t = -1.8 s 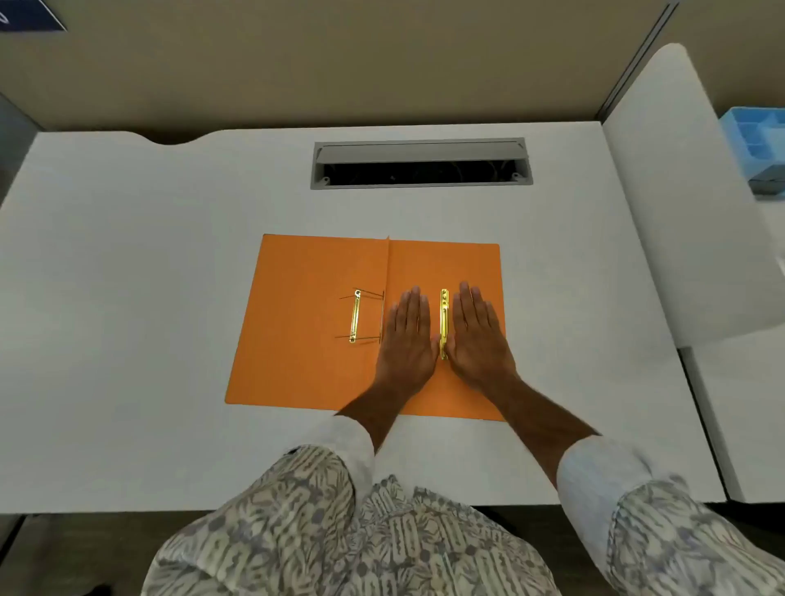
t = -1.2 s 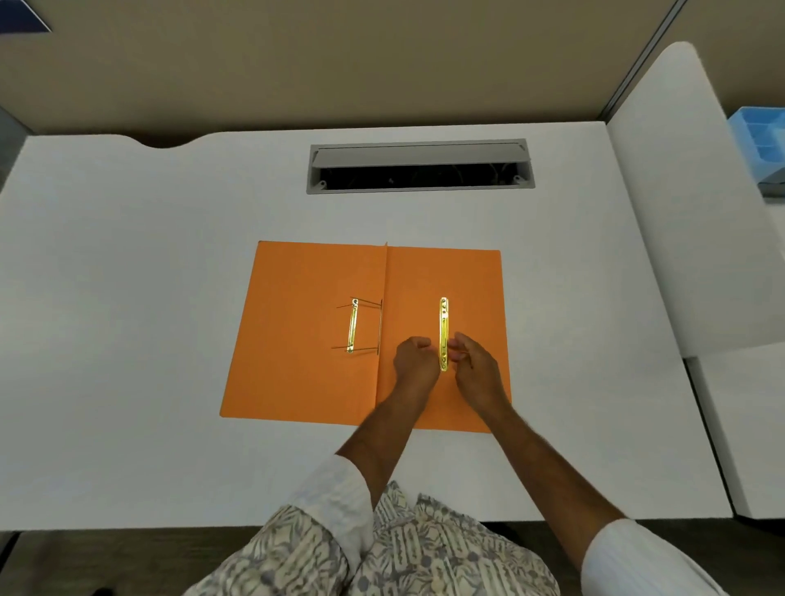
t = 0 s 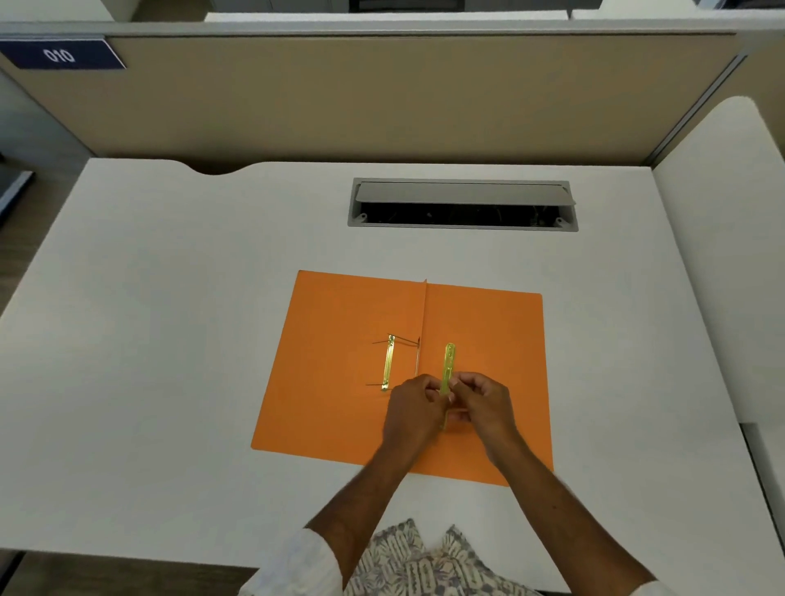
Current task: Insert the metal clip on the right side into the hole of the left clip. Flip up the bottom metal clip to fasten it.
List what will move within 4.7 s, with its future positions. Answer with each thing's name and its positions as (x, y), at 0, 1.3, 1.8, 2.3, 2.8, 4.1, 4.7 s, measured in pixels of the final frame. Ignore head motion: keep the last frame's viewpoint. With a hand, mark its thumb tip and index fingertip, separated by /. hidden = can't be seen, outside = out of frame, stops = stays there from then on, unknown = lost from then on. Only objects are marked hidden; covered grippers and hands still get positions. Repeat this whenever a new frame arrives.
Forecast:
gold metal clip bar: (448, 369) (387, 346) (385, 361) (387, 361) (387, 362) (419, 358) (422, 368)
left hand: (452, 392)/(446, 391) (390, 361)/(390, 362) (390, 359)/(390, 361) (392, 360)/(391, 360) (392, 359)/(392, 360) (423, 360)/(411, 369) (413, 358)/(410, 351)
right hand: (454, 383)/(450, 380) (400, 338)/(397, 334) (395, 401)/(393, 389) (398, 384)/(398, 384) (398, 385)/(397, 384) (428, 359)/(421, 345) (418, 379)/(426, 346)

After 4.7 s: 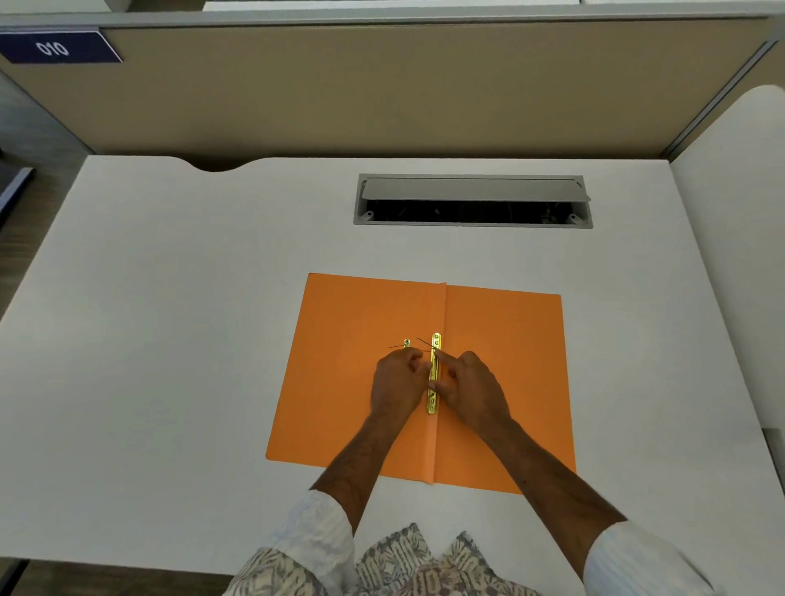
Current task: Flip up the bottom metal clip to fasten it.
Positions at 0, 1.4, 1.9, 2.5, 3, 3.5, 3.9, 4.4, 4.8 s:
left hand: (425, 363)/(421, 355) (439, 337)/(432, 335) (451, 337)/(444, 332) (443, 329)/(433, 331) (423, 401)/(426, 406) (429, 421)/(432, 420) (436, 420)/(442, 425) (440, 423)/(447, 428) (432, 423)/(438, 430)
right hand: (430, 384)/(437, 349) (430, 390)/(440, 345) (429, 387)/(441, 343) (429, 393)/(440, 345) (434, 391)/(439, 343) (428, 400)/(439, 345) stops

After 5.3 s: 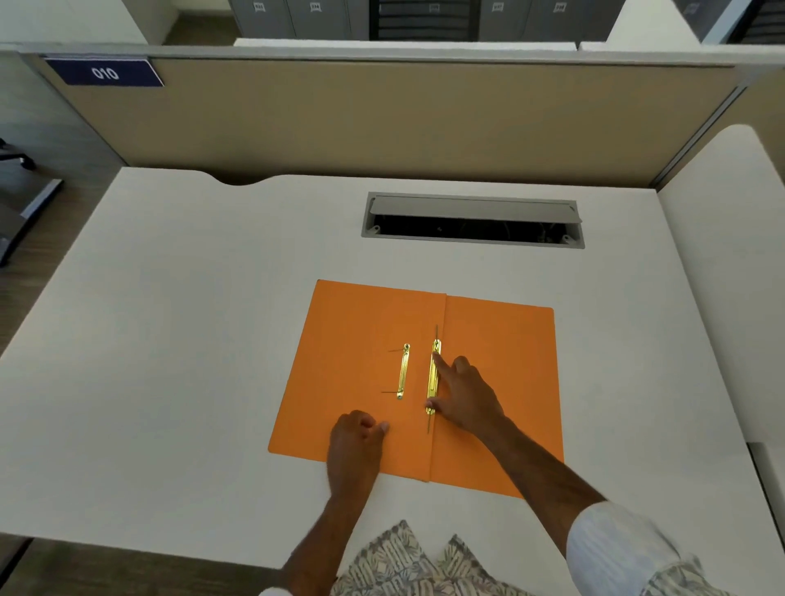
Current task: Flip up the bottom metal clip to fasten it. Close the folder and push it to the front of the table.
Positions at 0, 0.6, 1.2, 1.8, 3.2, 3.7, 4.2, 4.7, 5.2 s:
orange paper folder: (423, 383) (423, 383) (394, 387) (448, 405) (470, 396) (457, 392) (450, 389) (378, 363) (312, 325)
gold metal clip bar: (433, 376) (410, 384) (410, 384) (410, 384) hidden hidden hidden hidden hidden
left hand: (386, 423)/(376, 426) (292, 414)/(266, 419) (251, 405)/(248, 398) (366, 408)/(384, 409) (465, 477)/(457, 429) (451, 492)/(443, 450) (434, 461)/(413, 428) (353, 421)/(341, 392) (279, 363)/(267, 343)
right hand: (423, 403)/(436, 352) (418, 442)/(435, 397) (399, 424)/(408, 386) (488, 446)/(497, 422) (552, 455)/(556, 442) (515, 462)/(528, 443) (468, 455)/(487, 424) (409, 451)/(409, 404) (335, 393)/(338, 353)

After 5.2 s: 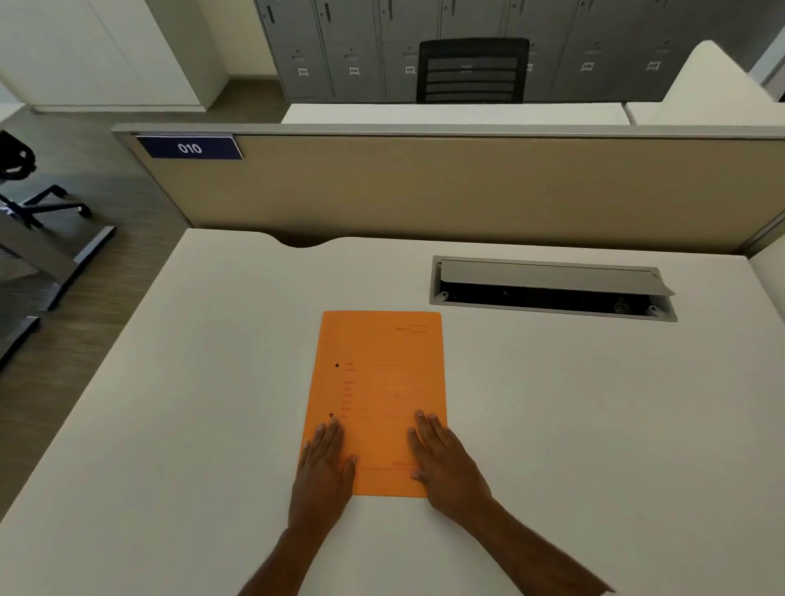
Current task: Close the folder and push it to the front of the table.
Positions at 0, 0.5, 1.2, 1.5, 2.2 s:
orange paper folder: (378, 399) (361, 348) (370, 301) stops
left hand: (358, 454)/(338, 424) (336, 396)/(324, 373) (346, 343)/(334, 319) stops
right hand: (413, 486)/(414, 437) (390, 427)/(394, 388) (394, 354)/(397, 322) (393, 349)/(398, 317) (392, 358)/(398, 325)

